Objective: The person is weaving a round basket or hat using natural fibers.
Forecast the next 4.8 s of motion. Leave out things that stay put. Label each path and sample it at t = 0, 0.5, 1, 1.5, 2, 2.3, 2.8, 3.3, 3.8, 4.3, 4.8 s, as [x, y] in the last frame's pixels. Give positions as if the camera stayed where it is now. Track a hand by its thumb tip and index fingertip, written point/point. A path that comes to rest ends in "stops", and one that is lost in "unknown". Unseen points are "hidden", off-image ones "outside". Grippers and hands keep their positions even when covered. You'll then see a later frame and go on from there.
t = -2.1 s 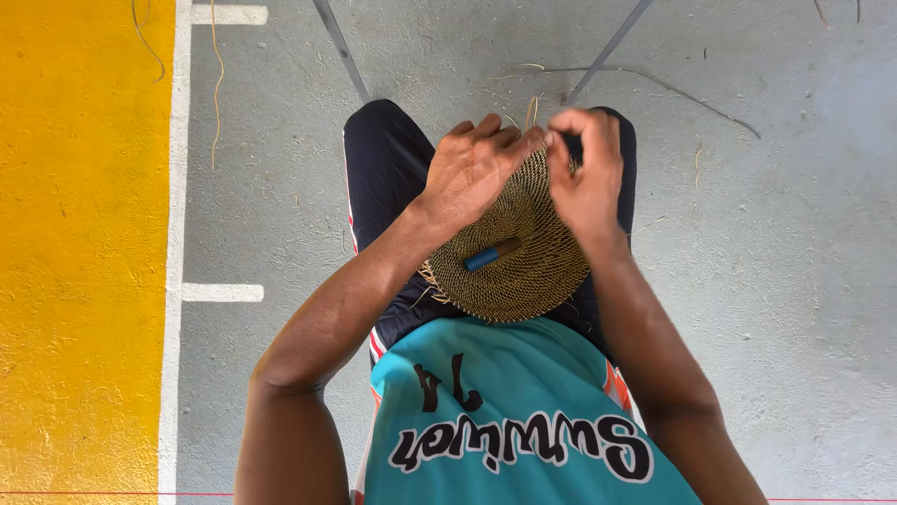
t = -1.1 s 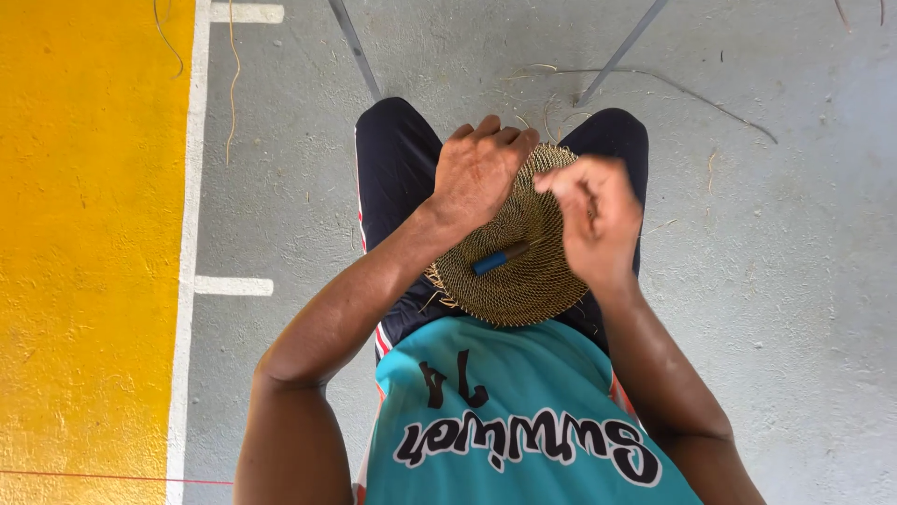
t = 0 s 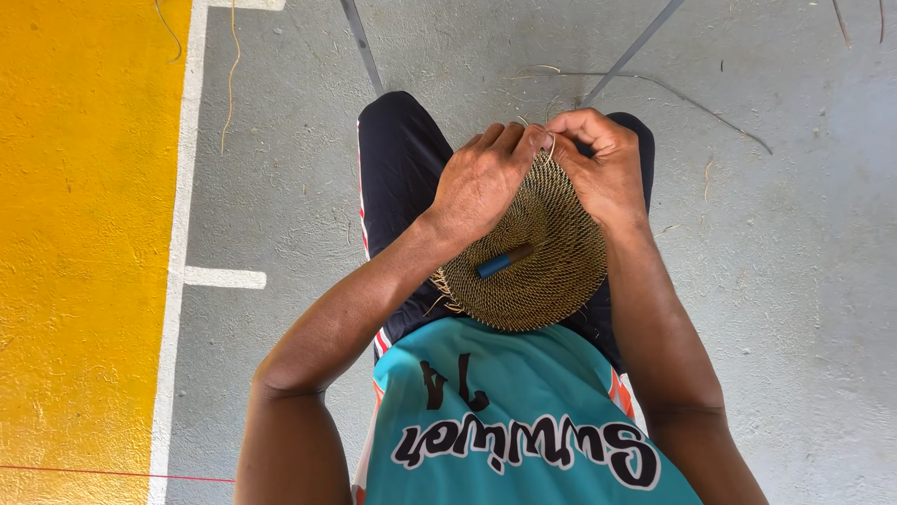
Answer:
left hand: [519, 157]/[531, 133] [515, 159]/[544, 126] [516, 167]/[535, 133] [514, 159]/[519, 141] [513, 158]/[517, 146] [519, 146]/[514, 143] [506, 157]/[506, 142] [505, 160]/[520, 129] [502, 158]/[507, 132] [503, 160]/[503, 150] [509, 171]/[513, 145]
right hand: [544, 137]/[547, 130] [540, 143]/[539, 131] [524, 174]/[537, 161] [534, 198]/[536, 195] [567, 147]/[573, 142] [552, 107]/[556, 98] [536, 125]/[535, 119] [531, 138]/[531, 130] [518, 167]/[524, 153] [529, 205]/[522, 200] [536, 164]/[536, 148]

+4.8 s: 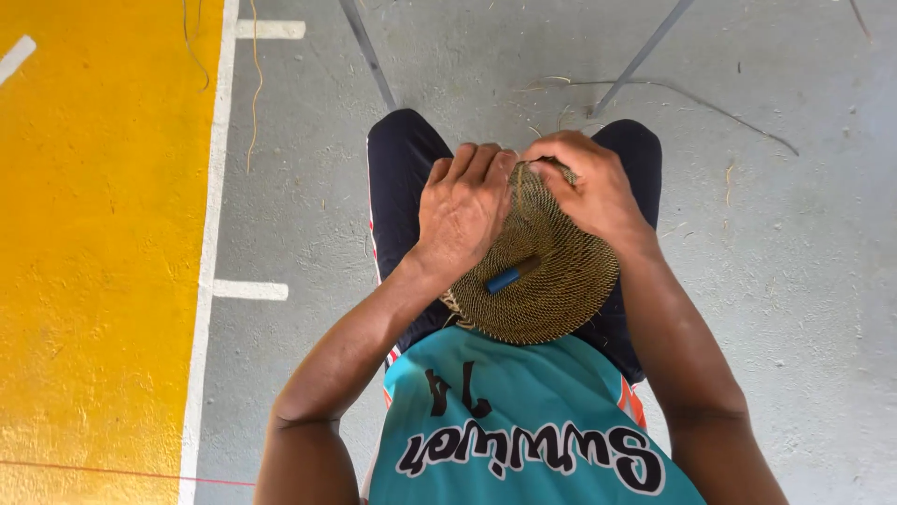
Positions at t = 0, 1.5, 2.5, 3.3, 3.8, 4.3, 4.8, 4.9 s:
left hand: [503, 180]/[504, 155] [517, 170]/[505, 152] [520, 171]/[511, 159] [503, 165]/[503, 158] [497, 171]/[506, 156] [500, 175]/[500, 161] stops
right hand: [532, 171]/[529, 156] [536, 169]/[529, 155] [546, 167]/[542, 157] [542, 140]/[552, 128] [537, 133]/[533, 125] [533, 147]/[533, 138] [529, 160]/[528, 156] [534, 155]/[529, 153]

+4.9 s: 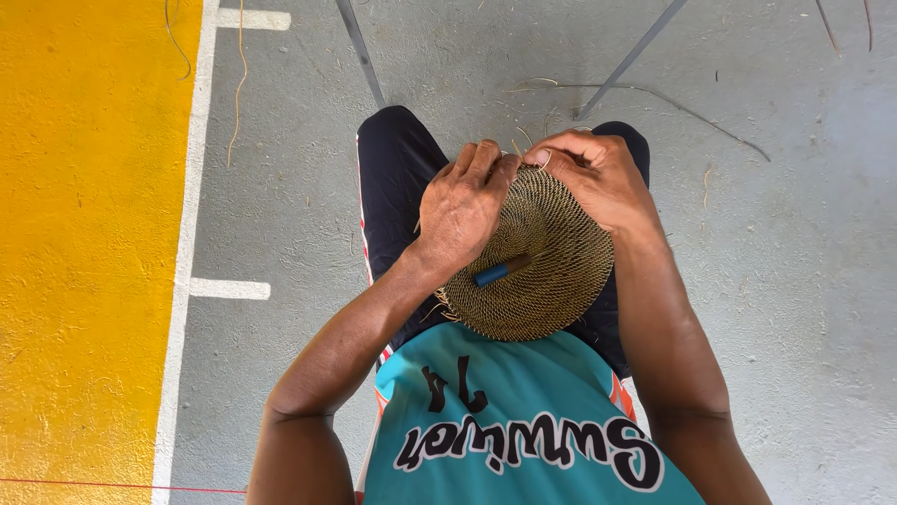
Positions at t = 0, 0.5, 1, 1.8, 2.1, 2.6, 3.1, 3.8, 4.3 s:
right hand: [536, 156]/[531, 154] [563, 137]/[561, 135] [574, 202]/[568, 205] [537, 152]/[538, 143] [543, 154]/[544, 147] [541, 161]/[545, 154] [537, 160]/[537, 154] [534, 168]/[535, 165] [537, 174]/[532, 167]

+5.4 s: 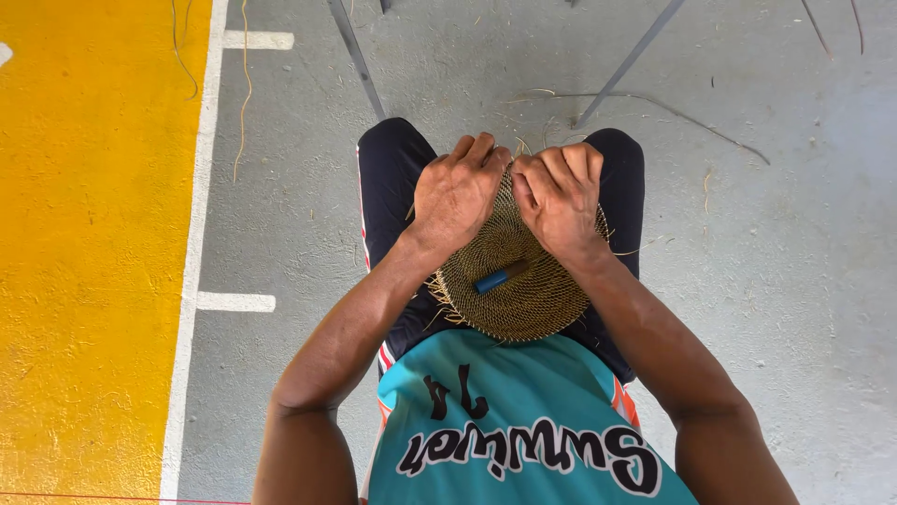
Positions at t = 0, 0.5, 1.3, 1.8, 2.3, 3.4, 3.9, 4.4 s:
left hand: [490, 172]/[496, 154] [500, 177]/[497, 165] [497, 174]/[492, 162] [494, 179]/[501, 156] [493, 181]/[502, 152] [499, 189]/[512, 152] [499, 189]/[508, 152] [508, 189]/[507, 169]
right hand: [513, 169]/[518, 166] [510, 193]/[523, 179] [522, 147]/[514, 141] [520, 158]/[519, 148] [520, 163]/[518, 153] [523, 169]/[523, 163] [523, 175]/[522, 153] [527, 170]/[530, 165]

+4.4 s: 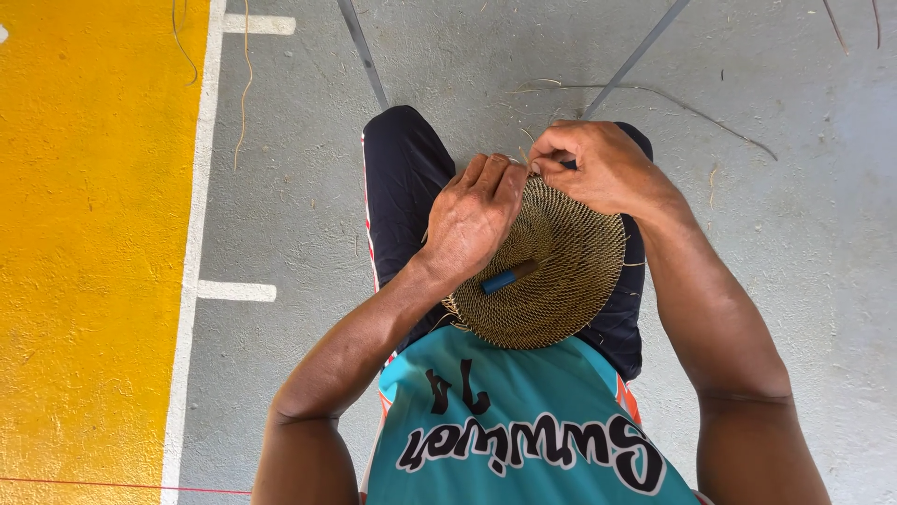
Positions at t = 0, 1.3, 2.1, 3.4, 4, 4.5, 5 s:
left hand: [517, 189]/[517, 169] [504, 174]/[500, 163] [499, 175]/[496, 169] [501, 183]/[497, 164] [502, 172]/[499, 170] [513, 183]/[494, 155] [513, 181]/[505, 174]
right hand: [537, 169]/[540, 165] [516, 178]/[520, 170] [515, 210]/[523, 214] [525, 174]/[529, 174] [512, 183]/[522, 168] [532, 169]/[532, 156] [527, 157]/[535, 157]

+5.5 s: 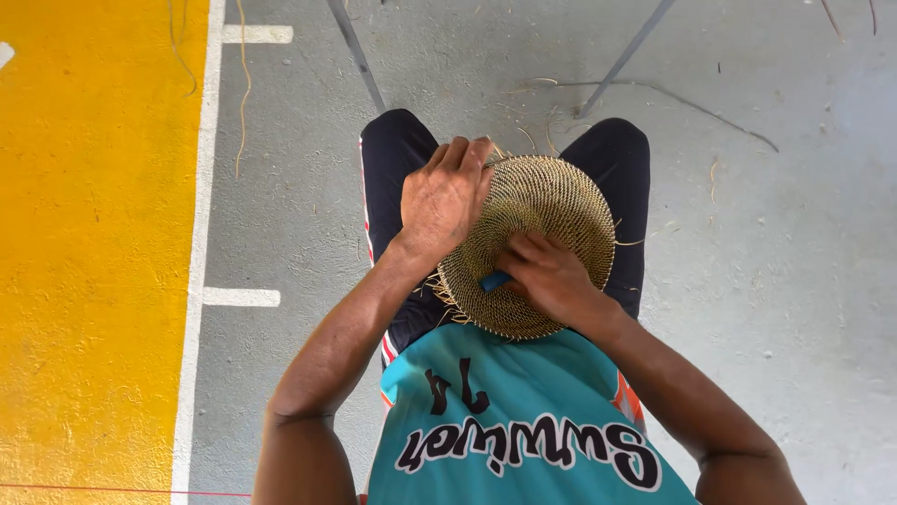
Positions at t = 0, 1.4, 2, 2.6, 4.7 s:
round woven basket: [526, 248] [528, 251] [527, 253] [514, 247] [503, 262]
blue-handled knife: [500, 278] [505, 240] [498, 239] [477, 228] [477, 228]
left hand: [490, 172]/[482, 148] [502, 171]/[486, 164] [501, 175]/[487, 167] [491, 171]/[478, 167] [478, 179]/[467, 178]
right hand: [507, 288]/[500, 264] [505, 215]/[505, 206] [498, 213]/[508, 204] [533, 203]/[524, 195] outside

